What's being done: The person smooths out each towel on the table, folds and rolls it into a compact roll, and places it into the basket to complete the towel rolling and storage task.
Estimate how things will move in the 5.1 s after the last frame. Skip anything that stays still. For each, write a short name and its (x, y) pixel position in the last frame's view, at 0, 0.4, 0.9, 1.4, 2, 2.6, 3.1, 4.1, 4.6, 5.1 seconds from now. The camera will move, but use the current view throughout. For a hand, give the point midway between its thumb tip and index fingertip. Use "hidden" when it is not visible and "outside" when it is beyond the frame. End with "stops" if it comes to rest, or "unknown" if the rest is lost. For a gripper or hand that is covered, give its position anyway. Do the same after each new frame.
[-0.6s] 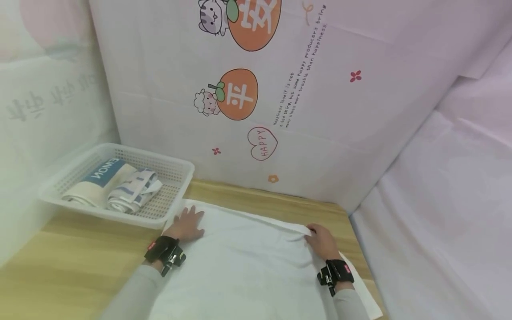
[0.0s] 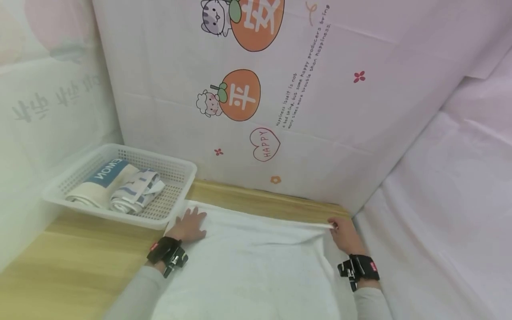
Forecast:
white towel: (258, 270) (258, 269) (258, 266) (260, 266) (258, 264) (257, 262) (258, 261) (260, 262) stops
left hand: (210, 223) (209, 222) (210, 222) (209, 221) (210, 214) (211, 211) (213, 222) (220, 210) (216, 200) (213, 198)
right hand: (334, 225) (334, 237) (328, 233) (341, 232) (336, 244) (353, 277) (351, 284) (329, 225) (323, 225) (337, 233)

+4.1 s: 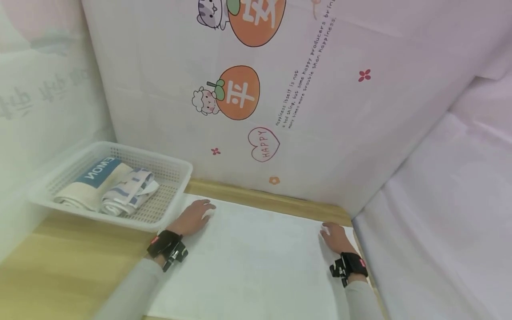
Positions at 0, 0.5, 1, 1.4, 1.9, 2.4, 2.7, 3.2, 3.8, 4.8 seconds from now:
white towel: (257, 266) (260, 263) (259, 263) (257, 262) (259, 252) (259, 256) (260, 266) (265, 274) (263, 261) (262, 251)
left hand: (217, 212) (213, 201) (210, 199) (211, 190) (209, 175) (202, 187) (194, 212) (181, 262) (197, 251) (209, 256)
right hand: (328, 228) (322, 228) (337, 237) (352, 242) (360, 227) (378, 231) (380, 263) (374, 304) (348, 277) (307, 278)

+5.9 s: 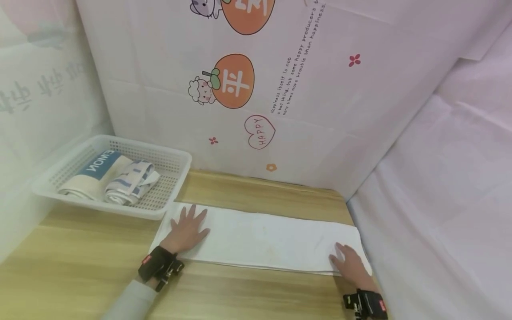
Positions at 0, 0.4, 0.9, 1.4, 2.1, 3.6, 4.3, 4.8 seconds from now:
white towel: (262, 240) (261, 239) (264, 242) (265, 242) (275, 240) (243, 225) (241, 229) (232, 230)
left hand: (210, 222) (207, 224) (197, 240) (195, 241) (216, 230) (250, 232) (238, 213) (194, 208)
right hand: (339, 249) (353, 254) (368, 261) (367, 261) (381, 231) (243, 241) (272, 237) (270, 244)

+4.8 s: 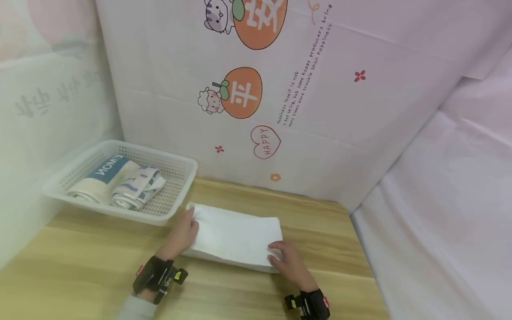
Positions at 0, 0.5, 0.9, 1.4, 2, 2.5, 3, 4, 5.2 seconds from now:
left hand: (199, 214) (192, 216) (203, 208) (199, 207) (214, 225) (214, 225) (231, 229) (261, 245) (215, 226)
right hand: (273, 253) (277, 262) (279, 260) (280, 262) (284, 265) (273, 266) (282, 258) (285, 255) (278, 256)

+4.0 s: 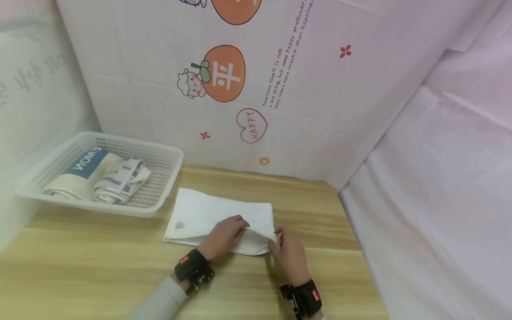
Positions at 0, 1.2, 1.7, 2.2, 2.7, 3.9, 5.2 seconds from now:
white towel: (222, 219) (227, 226) (228, 225) (228, 226) (230, 222) (234, 226) (234, 225)
left hand: (253, 230) (206, 215) (205, 216) (207, 217) (219, 217) (232, 211) (230, 261)
right hand: (276, 238) (270, 240) (274, 211) (265, 219) (259, 233) (244, 270) (244, 264)

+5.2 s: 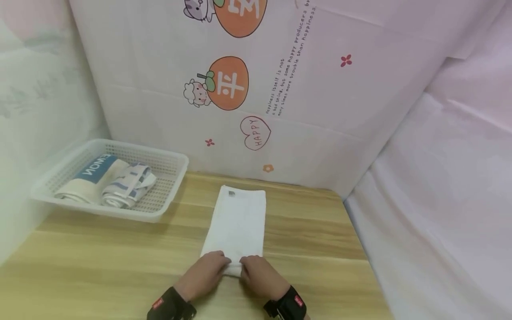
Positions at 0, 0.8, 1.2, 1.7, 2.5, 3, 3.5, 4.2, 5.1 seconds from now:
white towel: (237, 230) (238, 227) (237, 234) (237, 230) (233, 235) (233, 234) (235, 241) (237, 237) (240, 228)
left hand: (232, 266) (235, 262) (231, 266) (233, 257) (226, 258) (231, 256) (232, 258) (235, 252) (239, 234)
right hand: (246, 270) (248, 263) (246, 268) (249, 267) (250, 264) (248, 257) (250, 263) (251, 249) (251, 240)

